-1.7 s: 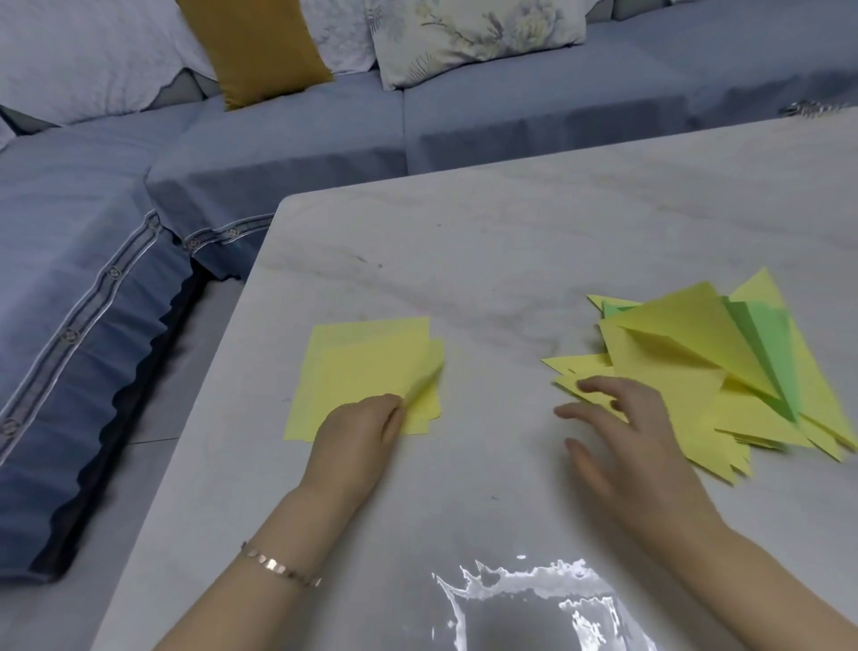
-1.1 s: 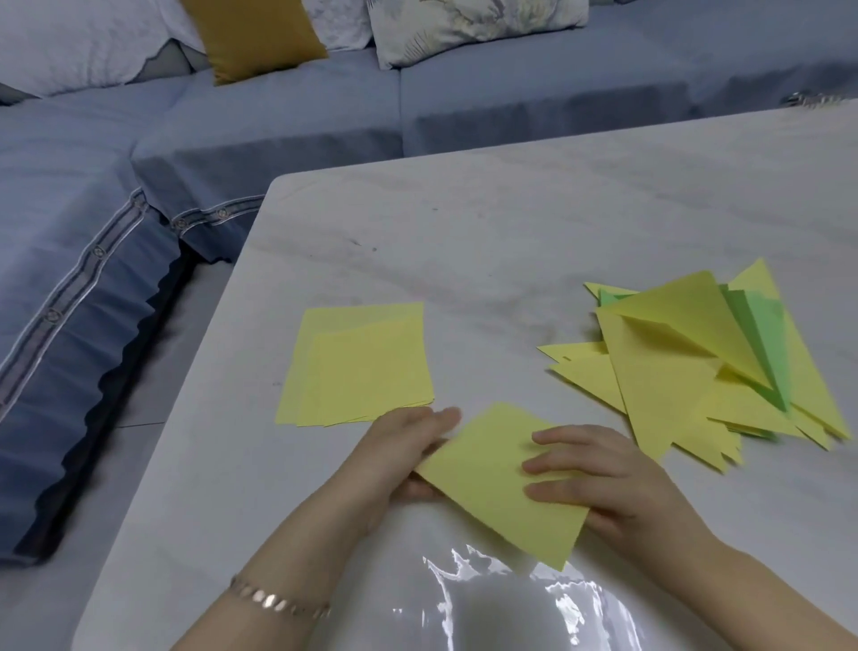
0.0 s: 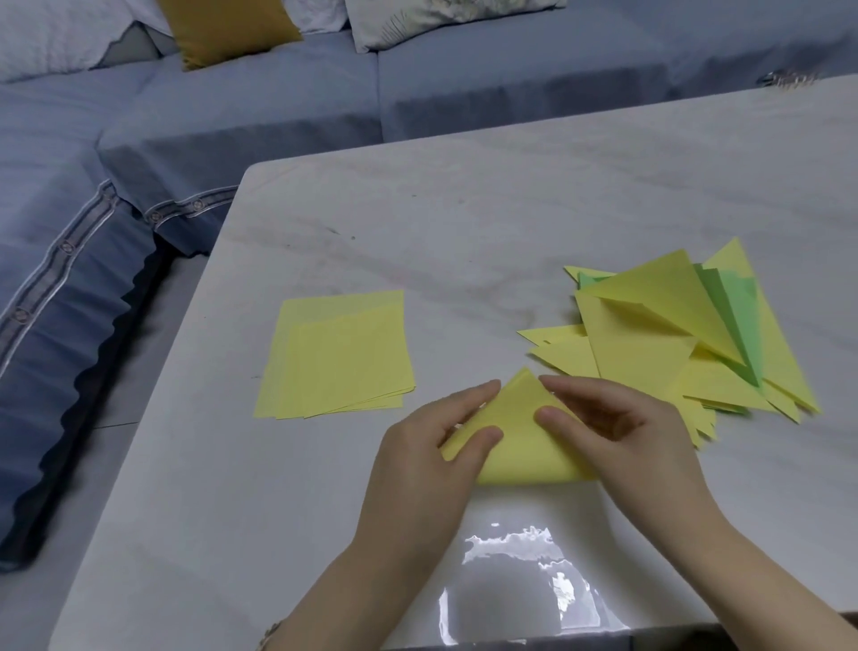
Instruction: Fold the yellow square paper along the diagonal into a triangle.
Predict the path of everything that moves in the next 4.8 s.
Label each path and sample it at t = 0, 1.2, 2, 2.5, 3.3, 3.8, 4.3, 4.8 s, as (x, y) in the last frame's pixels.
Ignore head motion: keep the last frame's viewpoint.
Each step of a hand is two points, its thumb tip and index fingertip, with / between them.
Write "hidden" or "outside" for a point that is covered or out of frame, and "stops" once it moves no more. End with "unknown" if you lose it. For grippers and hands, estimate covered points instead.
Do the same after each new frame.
yellow paper square: (523, 443) (503, 459) (490, 459) (485, 465) (512, 458) (510, 461) (494, 459) (486, 455)
left hand: (503, 425)/(515, 383) (472, 422)/(483, 395) (488, 525)/(491, 491) (406, 487)/(407, 495) (528, 519)/(498, 452) (527, 518)/(498, 454) (490, 478)/(461, 406) (402, 388)/(376, 342)
right hand: (532, 415)/(538, 389) (487, 403)/(483, 412) (489, 406)/(483, 409) (489, 407)/(483, 410) (547, 525)/(538, 500) (604, 507)/(593, 512) (502, 480)/(525, 433) (519, 466)/(528, 472)

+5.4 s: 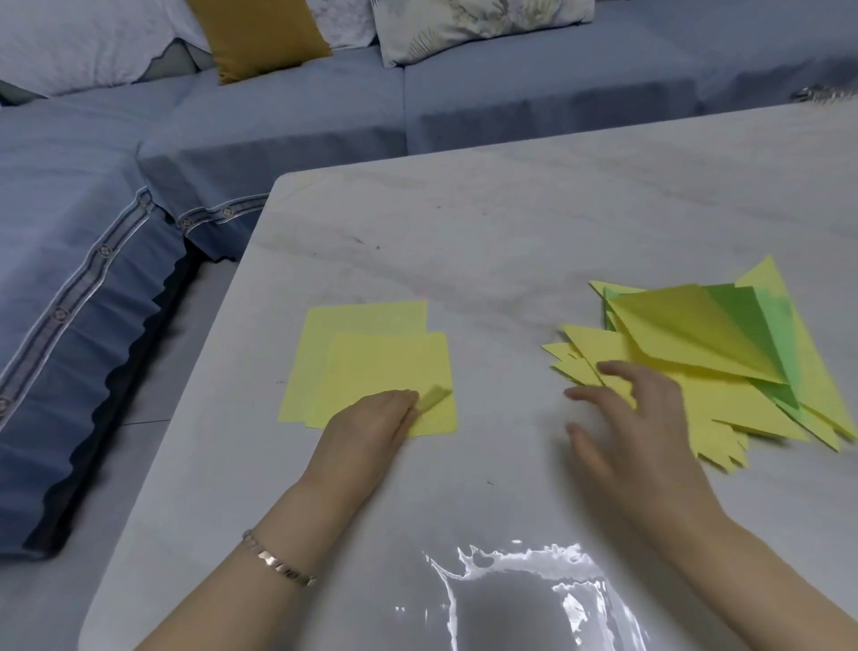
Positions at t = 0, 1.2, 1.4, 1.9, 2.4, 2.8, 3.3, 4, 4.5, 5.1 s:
yellow paper square: (389, 378) (535, 484) (537, 487) (539, 492) (545, 493) (538, 479) (528, 477) (531, 474) (542, 476) (535, 473)
left hand: (413, 412)/(413, 410) (530, 441)/(547, 453) (540, 450)/(538, 456) (520, 444)/(546, 415) (521, 442)/(539, 417) (504, 435)/(515, 408) (517, 528)/(518, 497) (526, 523)/(509, 468) (527, 522)/(511, 470) (532, 532)/(520, 450)
right hand: (569, 422)/(567, 394) (530, 446)/(541, 451) (528, 456)/(545, 458) (536, 441)/(534, 410) (537, 440)/(531, 425) (521, 418)/(518, 426) (526, 421)/(522, 435) (542, 446)/(527, 426) (640, 537)/(638, 534) (532, 488)/(558, 442)

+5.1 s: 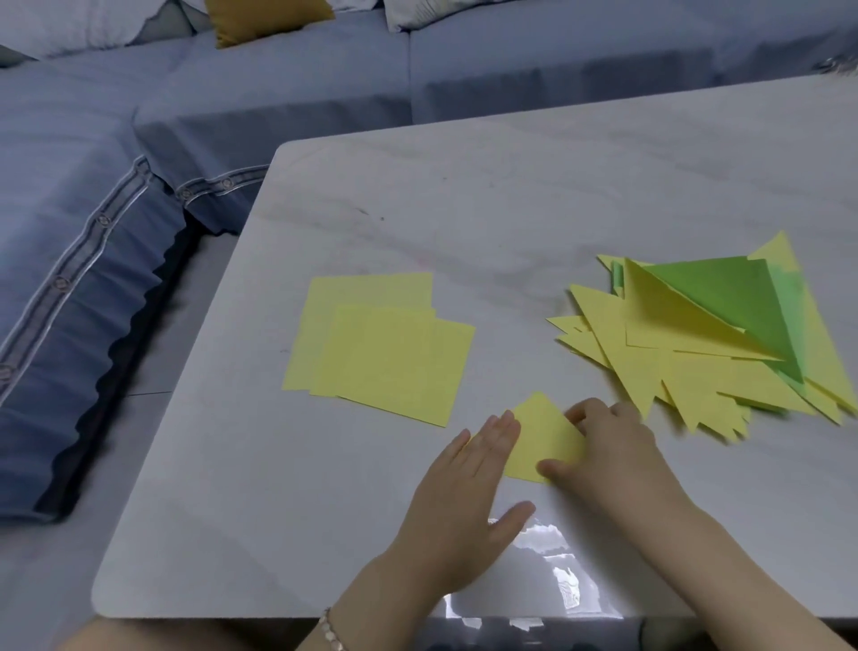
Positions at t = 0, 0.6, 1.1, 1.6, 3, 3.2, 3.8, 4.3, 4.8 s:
yellow paper square: (539, 440) (667, 345) (672, 353) stops
yellow paper square: (405, 361) (399, 336) (461, 357) (513, 439) (534, 466) (540, 461) (553, 467) stops
left hand: (534, 497)/(524, 419) (424, 376)/(384, 326) (414, 380)/(433, 374) (466, 371)/(467, 363) (526, 450)/(548, 439) (521, 407)/(533, 441) (523, 431)/(550, 400) (538, 411)/(548, 393) (545, 409)/(554, 399)
right hand: (535, 457)/(561, 413) (661, 387)/(674, 360) (550, 405)/(559, 327) (551, 455)/(524, 460) (553, 439)/(543, 430) (544, 425)/(555, 428) (550, 416)/(552, 407) (544, 426)/(547, 403) (551, 417)/(550, 398)

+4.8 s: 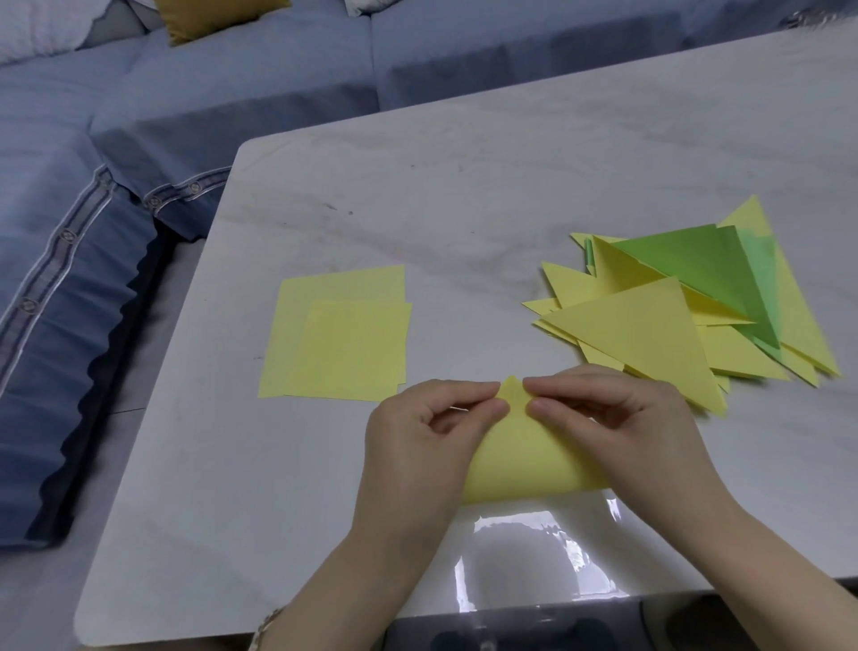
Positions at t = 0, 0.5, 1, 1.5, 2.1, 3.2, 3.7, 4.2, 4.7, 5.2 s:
yellow paper square: (520, 459) (526, 459) (514, 438) (504, 436) (498, 443) (512, 435) (521, 442) (497, 435) (632, 324) (626, 332)
left hand: (514, 400)/(520, 390) (509, 402)/(526, 396) (485, 404)/(487, 384) (520, 467)/(528, 443) (470, 488)/(472, 468) (515, 491)/(491, 425) (517, 491)/(494, 423) (505, 482)/(454, 382) (401, 384)/(369, 340) (357, 383)/(362, 358)
right hand: (523, 406)/(517, 389) (502, 393)/(502, 389) (497, 378)/(490, 391) (501, 377)/(495, 387) (504, 385)/(501, 394) (522, 483)/(514, 466) (619, 499)/(610, 481) (503, 455)/(531, 406) (622, 353)/(680, 280) (500, 416)/(483, 397)

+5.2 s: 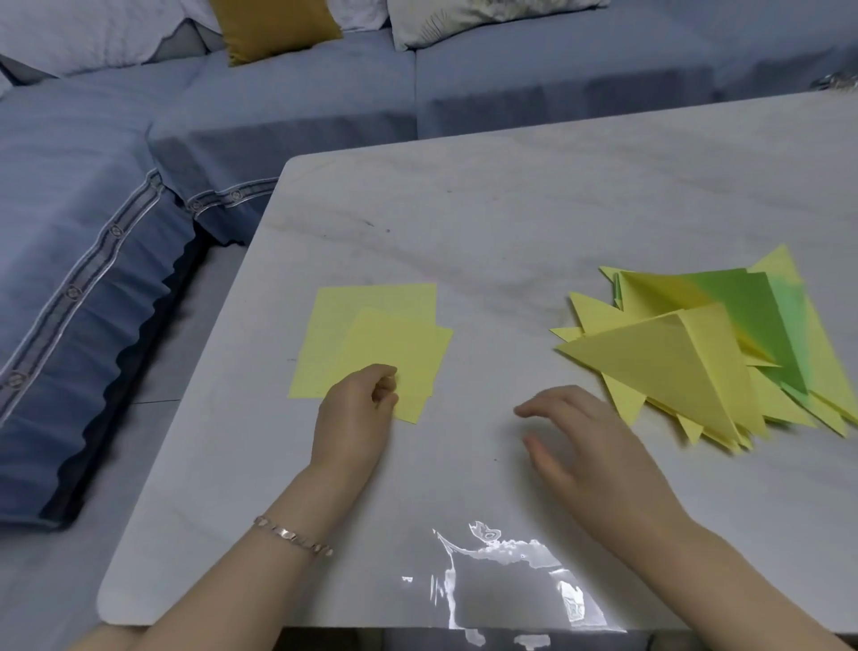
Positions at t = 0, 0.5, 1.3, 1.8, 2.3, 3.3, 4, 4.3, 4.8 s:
yellow paper square: (393, 360) (387, 358) (501, 435) (527, 456) (542, 465) (547, 471) (542, 457) (544, 452) (520, 451)
left hand: (386, 392)/(392, 369) (381, 381)/(334, 351) (480, 400)/(472, 396) (496, 434)/(508, 424) (520, 435)/(515, 413) (531, 424)/(547, 401) (510, 411)/(520, 390) (539, 465)/(538, 451) (511, 511)/(516, 483)
right hand: (528, 434)/(511, 415) (496, 427)/(476, 416) (547, 467)/(517, 464) (535, 439)/(542, 434) (538, 431)/(556, 401) (547, 420)/(543, 405) (521, 402)/(522, 407) (531, 397)/(524, 400) (533, 405)/(529, 412)

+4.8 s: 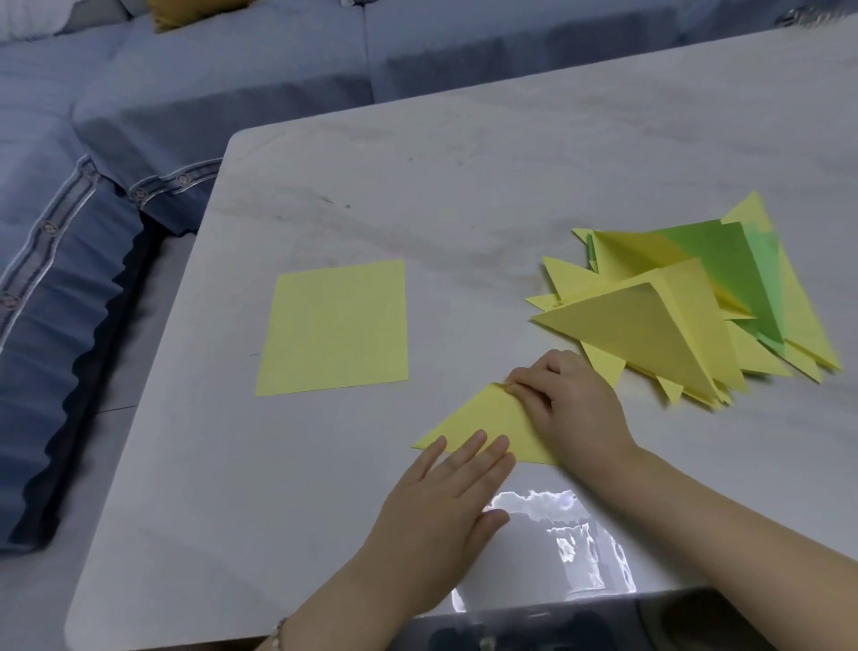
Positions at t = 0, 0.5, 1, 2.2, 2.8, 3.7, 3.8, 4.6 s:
yellow paper square: (501, 431) (498, 432) (512, 421) (550, 364) (645, 317) stops
larger pale yellow paper square: (335, 328) (335, 328) (335, 328) (335, 328) (333, 323) (472, 431) (477, 433) (509, 444)
left hand: (497, 492)/(501, 460) (403, 436)/(401, 441) (502, 470)/(488, 422) (406, 380)/(358, 318) (337, 356)/(353, 313) (433, 372)/(427, 362) (429, 375)/(427, 381) (482, 397)/(488, 372)
right hand: (512, 381)/(509, 388) (514, 387)/(509, 387) (531, 480)/(520, 463) (546, 383)/(546, 333) (547, 374)/(530, 329) (521, 480)/(503, 477) (530, 484)/(512, 477) (508, 389)/(524, 361)

